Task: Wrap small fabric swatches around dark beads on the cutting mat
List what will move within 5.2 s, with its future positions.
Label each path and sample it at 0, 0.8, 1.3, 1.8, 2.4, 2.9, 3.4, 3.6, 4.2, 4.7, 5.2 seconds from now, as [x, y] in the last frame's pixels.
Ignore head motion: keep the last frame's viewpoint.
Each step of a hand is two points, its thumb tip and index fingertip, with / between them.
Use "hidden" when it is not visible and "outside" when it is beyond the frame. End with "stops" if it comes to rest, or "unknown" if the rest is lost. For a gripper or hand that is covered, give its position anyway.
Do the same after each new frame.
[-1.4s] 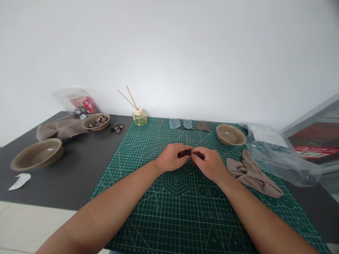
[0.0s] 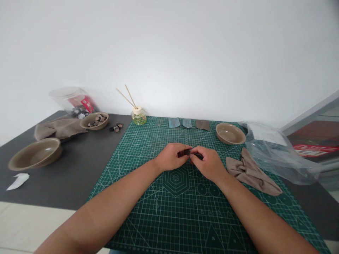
left hand: [187, 157]/[194, 150] [187, 157]/[195, 152] [187, 156]/[195, 151] [188, 151]/[191, 141] [187, 150]/[192, 141] [188, 152]/[192, 144] [189, 156]/[194, 147] stops

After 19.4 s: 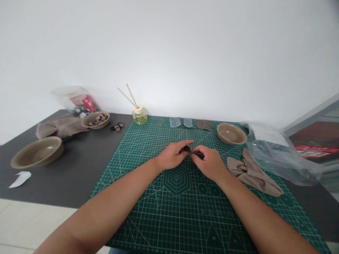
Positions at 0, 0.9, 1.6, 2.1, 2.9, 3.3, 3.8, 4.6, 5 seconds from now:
left hand: [186, 153]/[194, 142] [186, 153]/[195, 145] [189, 155]/[194, 149] [187, 156]/[196, 150] [187, 155]/[191, 152] stops

